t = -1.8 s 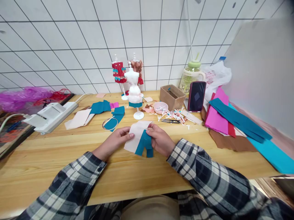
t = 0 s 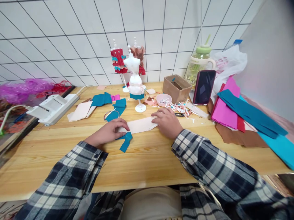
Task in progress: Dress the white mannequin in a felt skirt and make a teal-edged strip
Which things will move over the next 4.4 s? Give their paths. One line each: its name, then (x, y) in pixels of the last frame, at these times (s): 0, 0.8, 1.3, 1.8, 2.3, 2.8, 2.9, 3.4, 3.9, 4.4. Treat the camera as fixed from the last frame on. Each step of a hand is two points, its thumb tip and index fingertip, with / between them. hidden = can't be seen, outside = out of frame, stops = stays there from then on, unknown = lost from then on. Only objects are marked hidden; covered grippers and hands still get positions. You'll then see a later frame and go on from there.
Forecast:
narrow teal strip: (126, 140) (127, 139) (131, 140) (134, 133) (138, 132) stops
right hand: (156, 121)/(152, 123) (132, 136)/(129, 129) (134, 134)/(130, 132) (138, 133)/(134, 129) (150, 127)/(145, 118) (151, 125)/(148, 117) (151, 124)/(147, 118) (152, 123)/(149, 120) (151, 125)/(149, 121) (148, 126)/(148, 121)

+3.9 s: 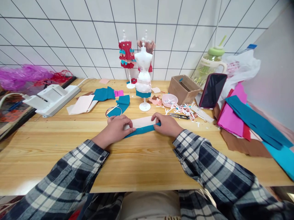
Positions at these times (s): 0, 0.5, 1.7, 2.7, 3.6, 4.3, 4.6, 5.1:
wide pale pink strip: (139, 122) (140, 123) (136, 121) (148, 127) (149, 136) (152, 129) stops
narrow teal strip: (141, 130) (142, 130) (150, 127) (140, 120) (147, 123) (159, 113) (159, 113) (155, 111)
left hand: (136, 129)/(132, 128) (136, 130)/(133, 126) (148, 140)/(152, 123) (144, 121)/(146, 121) (143, 123)/(141, 118) (149, 128)/(145, 128) (147, 125)/(142, 120) (146, 123)/(143, 122)
right hand: (155, 126)/(153, 121) (152, 126)/(153, 121) (157, 125)/(155, 120) (154, 128)/(149, 111) (149, 127)/(150, 126) (158, 116)/(158, 117) (159, 114)/(160, 117) (163, 113)/(165, 105)

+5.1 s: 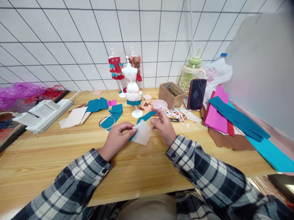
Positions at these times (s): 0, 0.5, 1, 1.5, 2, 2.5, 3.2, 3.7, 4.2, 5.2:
wide pale pink strip: (142, 133) (144, 144) (142, 142) (140, 145) (141, 146) (139, 145) (138, 143) (138, 143) (139, 144) (138, 135)
narrow teal strip: (146, 117) (147, 130) (149, 128) (140, 128) (138, 130) (141, 128) (142, 126) (141, 127) (138, 130) (144, 124)
left hand: (138, 130)/(135, 129) (141, 136)/(141, 135) (139, 134)/(139, 135) (137, 135)/(138, 136) (139, 136)/(140, 136) (140, 132)/(139, 135) (138, 131)/(139, 134) (137, 131)/(138, 133) (138, 133)/(138, 137) (130, 127)/(130, 128)
right hand: (152, 119)/(154, 111) (142, 133)/(142, 132) (143, 130)/(143, 129) (141, 133)/(141, 133) (142, 133)/(141, 134) (140, 133)/(138, 133) (140, 132)/(137, 131) (139, 134)/(136, 132) (140, 133)/(139, 133) (149, 123)/(150, 125)

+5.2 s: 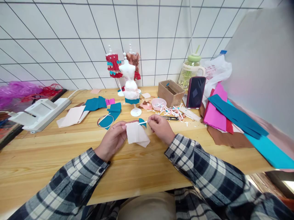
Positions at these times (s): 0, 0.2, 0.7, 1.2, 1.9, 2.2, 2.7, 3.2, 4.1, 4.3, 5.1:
wide pale pink strip: (137, 134) (130, 131) (123, 150) (140, 140) (147, 142) (146, 143) (147, 139) (149, 139) (156, 135) stops
narrow teal strip: (142, 122) (136, 121) (137, 146) (144, 129) (149, 132) (146, 132) (146, 130) (151, 131) (155, 127) stops
left hand: (128, 126)/(128, 127) (120, 122)/(120, 123) (114, 121)/(118, 128) (121, 125)/(123, 128) (136, 132)/(136, 124) (142, 133)/(141, 130) (135, 137)/(130, 136) (139, 147)/(145, 131) (139, 149)/(141, 127) (139, 146)/(140, 126) (134, 137)/(133, 120)
right hand: (148, 122)/(148, 123) (151, 117)/(152, 119) (155, 122)/(150, 108) (147, 139)/(139, 124) (154, 137)/(148, 121) (152, 136)/(146, 121) (157, 130)/(154, 118) (159, 131)/(155, 118) (168, 121)/(165, 119) (170, 119)/(167, 116) (173, 126)/(170, 119)

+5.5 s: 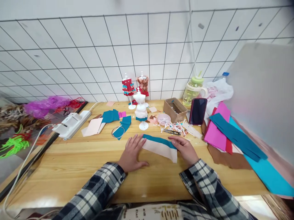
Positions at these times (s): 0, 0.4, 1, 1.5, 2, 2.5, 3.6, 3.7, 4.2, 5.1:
wide pale pink strip: (158, 149) (147, 141) (150, 152) (150, 149) (148, 147) (148, 147) (154, 149) (157, 151) (153, 157) (153, 163)
narrow teal strip: (159, 140) (157, 138) (156, 146) (155, 144) (154, 144) (156, 146) (154, 161) (151, 160) (146, 163) (145, 166)
left hand: (150, 164)/(147, 139) (157, 147)/(158, 138) (147, 144)/(149, 138) (151, 147)/(152, 137) (150, 148)/(149, 136) (148, 152)/(149, 147) (134, 152)/(138, 151) (130, 146)/(132, 142) (143, 140)/(137, 139) (148, 136)/(145, 133)
right hand: (171, 141)/(168, 137) (163, 140)/(159, 125) (158, 166)/(154, 163) (160, 166)/(156, 163) (158, 171)/(155, 165) (159, 167)/(157, 166) (157, 162)/(154, 154) (156, 160)/(156, 149) (155, 170)/(155, 159) (156, 136)/(155, 135)

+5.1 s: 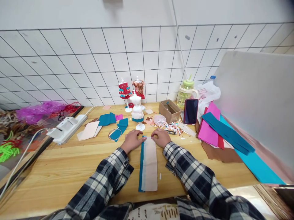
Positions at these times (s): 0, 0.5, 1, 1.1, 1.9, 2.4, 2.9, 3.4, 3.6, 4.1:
thin white tape roll: (115, 134) (115, 134) (115, 134) (115, 134) (115, 134) (116, 134) (110, 134) (142, 137) (148, 139) (143, 137)
left hand: (145, 138)/(142, 134) (146, 138)/(146, 136) (144, 138)/(146, 138) (144, 138)/(146, 139) (142, 141)/(147, 138) (116, 139)/(117, 137) (114, 137)/(113, 137) (139, 145)/(141, 143) (146, 148)/(149, 143) (145, 146)/(149, 145)
right hand: (152, 137)/(152, 136) (152, 138)/(152, 137) (153, 137)/(151, 137) (153, 137)/(150, 137) (163, 139)/(156, 133) (164, 136)/(159, 135) (165, 136)/(159, 135) (145, 145)/(141, 139) (149, 142)/(145, 136) (148, 142)/(149, 136)

